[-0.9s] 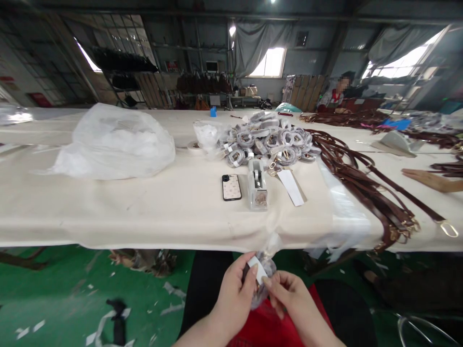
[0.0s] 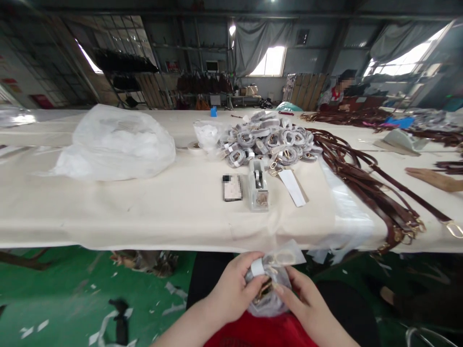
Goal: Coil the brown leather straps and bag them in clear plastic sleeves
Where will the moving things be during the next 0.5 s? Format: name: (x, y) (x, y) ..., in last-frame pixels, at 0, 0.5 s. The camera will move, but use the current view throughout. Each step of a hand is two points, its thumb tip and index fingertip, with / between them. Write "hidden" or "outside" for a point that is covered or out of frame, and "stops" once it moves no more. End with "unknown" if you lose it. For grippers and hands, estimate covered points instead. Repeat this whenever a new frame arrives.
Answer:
coiled strap in plastic sleeve with white label: (269, 286) (281, 296)
right hand: (273, 285)/(266, 276) (276, 311)/(268, 296)

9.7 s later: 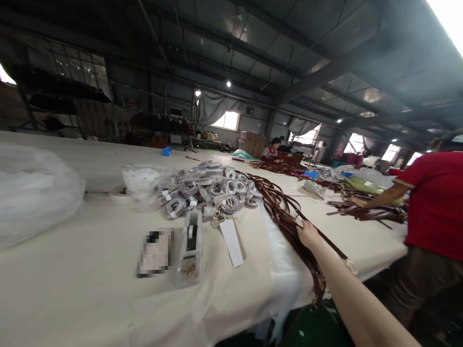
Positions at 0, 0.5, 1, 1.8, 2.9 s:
brown leather strap with gold clasps: (302, 228) (301, 227) (296, 279) (262, 286) (280, 327)
right hand: (296, 228)/(299, 223) (301, 222)/(302, 222) outside/(295, 344) outside outside

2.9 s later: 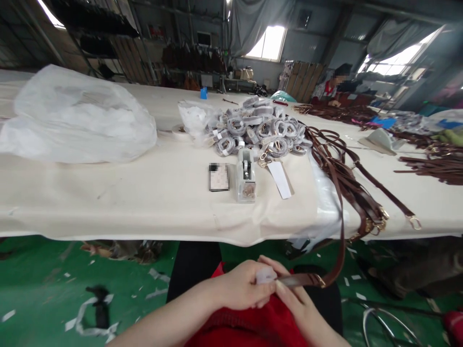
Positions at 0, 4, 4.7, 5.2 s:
clear plastic sleeve: (265, 277) (286, 310) (279, 288) (270, 279)
brown leather strap with gold clasps: (341, 236) (350, 296) (328, 259) (332, 269)
left hand: (282, 284)/(273, 305) (293, 324)/(296, 325) (275, 272)/(276, 305) (271, 265)/(255, 287)

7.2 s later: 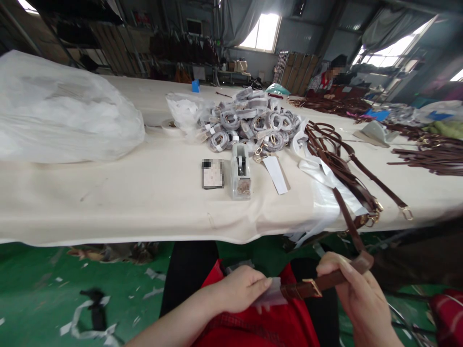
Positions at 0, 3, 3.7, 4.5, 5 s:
clear plastic sleeve: (271, 293) hidden (353, 207) (264, 261) (261, 272)
brown leather strap with gold clasps: (326, 281) (329, 218) (386, 185) (264, 262) (261, 274)
right hand: (341, 261)/(325, 270) (323, 214)/(302, 208) (418, 153)/(331, 167) (268, 263)/(267, 282) (258, 288)/(254, 278)

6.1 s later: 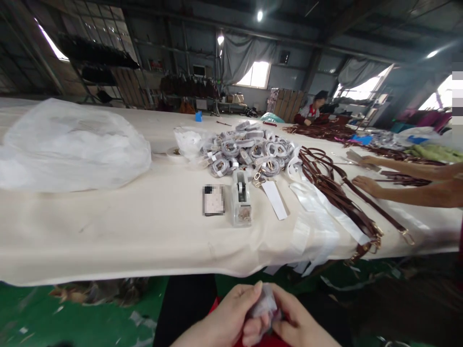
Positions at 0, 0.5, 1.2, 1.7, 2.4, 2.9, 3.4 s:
clear plastic sleeve: (263, 304) (263, 290) (257, 302) (264, 286) (255, 298) (242, 266) (253, 269)
brown leather strap with gold clasps: (263, 305) (263, 290) (257, 302) (264, 286) (255, 298) (242, 266) (253, 269)
left hand: (259, 278)/(267, 322) (254, 294)/(255, 286) (253, 268)/(269, 318) (257, 302)/(260, 285) (246, 257)/(262, 305) (225, 234)/(248, 269) (250, 275)/(242, 254)

